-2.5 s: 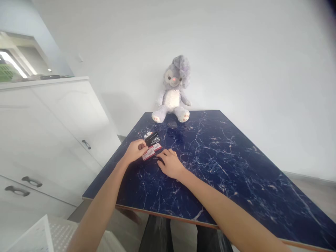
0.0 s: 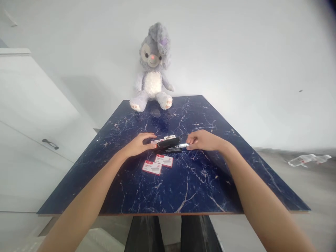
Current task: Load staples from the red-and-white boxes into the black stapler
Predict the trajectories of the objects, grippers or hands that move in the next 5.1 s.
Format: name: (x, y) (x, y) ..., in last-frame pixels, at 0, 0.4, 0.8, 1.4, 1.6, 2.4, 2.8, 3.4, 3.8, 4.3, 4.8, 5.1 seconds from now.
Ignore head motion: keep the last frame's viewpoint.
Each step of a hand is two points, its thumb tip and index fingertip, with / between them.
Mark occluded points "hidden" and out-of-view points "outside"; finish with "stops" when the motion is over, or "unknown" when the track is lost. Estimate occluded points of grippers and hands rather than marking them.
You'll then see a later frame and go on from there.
red-and-white staple box: (164, 160) (164, 160) (165, 145) (162, 139) (158, 135) (158, 136) (160, 137) (161, 135) (164, 138) (167, 146) (172, 164) (172, 164)
strip of silver staples: hidden hidden hidden hidden hidden hidden hidden hidden hidden (182, 125) (189, 126) (183, 142)
left hand: (155, 145)/(157, 137) (151, 134)/(153, 136) (151, 135)/(156, 134) (154, 136)/(159, 133) (152, 133)/(155, 130) (155, 137)/(154, 133) (157, 137)/(156, 134) (157, 137)/(155, 133) (163, 145)/(160, 138) (169, 153)/(169, 144) (161, 146)/(163, 144) (160, 149)/(163, 140)
right hand: (188, 147)/(189, 145) (171, 160)/(177, 157) (173, 151)/(172, 147) (169, 146)/(169, 135) (171, 143)/(171, 133) (176, 139)/(172, 139) (179, 133)/(175, 135) (180, 129)/(177, 128) (174, 132)/(171, 131) (178, 130)/(181, 123) (186, 130)/(193, 131) (186, 145)/(188, 141)

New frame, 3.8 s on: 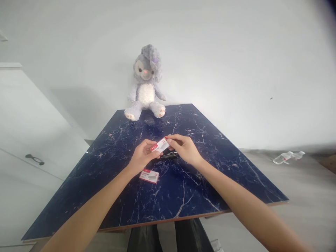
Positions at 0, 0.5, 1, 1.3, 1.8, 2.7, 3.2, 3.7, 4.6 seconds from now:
red-and-white staple box: (160, 146) (164, 153) (169, 172) stops
strip of silver staples: hidden (175, 133) (182, 133) (178, 148) (177, 151) hidden hidden hidden hidden
left hand: (160, 152)/(156, 146) (166, 160)/(165, 151) (157, 153)/(159, 151) (157, 156)/(158, 148) stops
right hand: (169, 140)/(166, 138) (172, 137)/(174, 131) (179, 137)/(186, 137) (180, 151)/(182, 147) (180, 154)/(182, 152) (181, 148)/(177, 149) (179, 152)/(177, 152) (178, 148)/(176, 150) (178, 151)/(175, 149)

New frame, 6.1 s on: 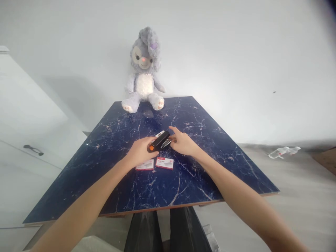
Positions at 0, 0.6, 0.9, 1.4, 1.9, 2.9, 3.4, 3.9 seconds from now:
black stapler with orange button: (160, 142) (166, 144) (166, 144) (167, 145) (167, 143) (167, 145) stops
red-and-white staple box: (165, 163) (165, 163) (165, 163) (165, 163) (156, 155) (158, 155) stops
red-and-white staple box: hidden (151, 143) (155, 148) (158, 157) (161, 164) hidden hidden hidden
left hand: (157, 153)/(159, 140) (151, 143)/(154, 137) (157, 154)/(161, 145) (163, 164)/(164, 156) (160, 166)/(161, 157) (164, 164)/(160, 153) (163, 164)/(163, 143) (142, 172)/(146, 158)
right hand: (174, 144)/(169, 128) (173, 143)/(166, 131) (172, 144)/(164, 134) (172, 145)/(163, 137) (172, 145)/(165, 139) stops

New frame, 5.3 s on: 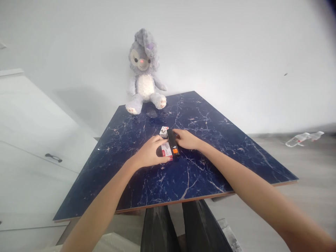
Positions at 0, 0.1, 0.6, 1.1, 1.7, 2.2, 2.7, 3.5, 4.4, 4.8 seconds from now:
black stapler with orange button: (173, 141) (173, 142) (173, 142) (172, 142) (173, 143) (194, 123) (213, 111) (215, 114) (216, 116) (217, 116)
red-and-white staple box: (166, 150) (166, 150) (166, 151) (166, 151) (166, 151) (187, 129) (206, 116) (210, 117) stops
small white box with black print: (164, 132) (164, 132) (164, 132) (163, 138) (163, 139) (184, 122) (204, 110) (204, 111) stops
left hand: (170, 158)/(170, 141) (171, 159)/(171, 139) (160, 140)/(163, 132) (157, 137)/(162, 134) (165, 165)/(156, 133) (191, 138)/(182, 118) (211, 123)/(204, 110) (208, 120)/(208, 113) (184, 124)/(184, 125) (158, 127)/(153, 120)
right hand: (177, 140)/(171, 137) (177, 140)/(171, 137) (177, 140)/(170, 137) (177, 139)/(170, 137) (179, 136)/(174, 133) (197, 130)/(197, 129) (216, 114)/(215, 117) (222, 115)/(217, 114) (205, 117)/(205, 107) (170, 130)/(166, 120)

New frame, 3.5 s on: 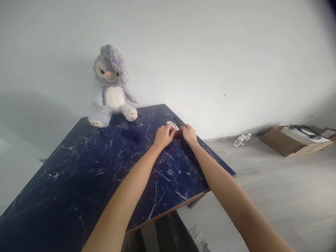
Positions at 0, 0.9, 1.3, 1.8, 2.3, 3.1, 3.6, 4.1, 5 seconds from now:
black stapler with orange button: (180, 126) (179, 128) (179, 128) (179, 128) (179, 128) (178, 126) (172, 125) (106, 145) (82, 156)
red-and-white staple box: (175, 129) (174, 130) (174, 131) (174, 131) (174, 131) (174, 131) (169, 132) (90, 158) (62, 158)
small white box with black print: (170, 124) (169, 126) (169, 126) (169, 126) (169, 126) (169, 126) (165, 128) (99, 146) (81, 146)
left hand: (174, 131)/(173, 125) (152, 137)/(152, 138) (125, 141)/(120, 134) (124, 146)/(124, 143) (125, 147)/(126, 145) (75, 160)/(70, 150) (77, 164)/(67, 153) (55, 169)/(41, 162) (66, 164)/(66, 154)
right hand: (184, 127)/(181, 126) (169, 130)/(168, 121) (138, 143)/(134, 134) (129, 146)/(131, 145) (135, 147)/(136, 147) (183, 126)/(187, 126) (175, 127)/(176, 128) (102, 149)/(112, 147) (100, 151)/(91, 146)

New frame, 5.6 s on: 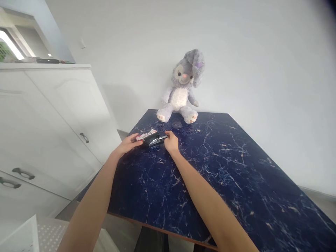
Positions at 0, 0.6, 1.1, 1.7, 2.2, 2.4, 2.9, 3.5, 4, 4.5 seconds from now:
red-and-white staple box: (142, 137) (137, 133) (151, 136) (162, 148) (160, 147) (160, 148) (162, 148) (166, 148) (158, 150) (158, 150)
left hand: (142, 142)/(140, 133) (136, 134)/(134, 132) (146, 138)/(148, 133) (159, 148)/(159, 145) (156, 146)/(156, 143) (158, 147)/(157, 145) (157, 146)/(159, 144) (161, 149)/(164, 147) (147, 142)/(148, 138) (145, 145)/(144, 136)
right hand: (169, 140)/(165, 133) (167, 138)/(165, 136) (172, 142)/(171, 141) (171, 147)/(169, 148) (175, 146)/(173, 145) (173, 147)/(172, 145) (173, 146)/(173, 144) (172, 147)/(170, 145) (169, 150)/(170, 141) (163, 144)/(165, 132)

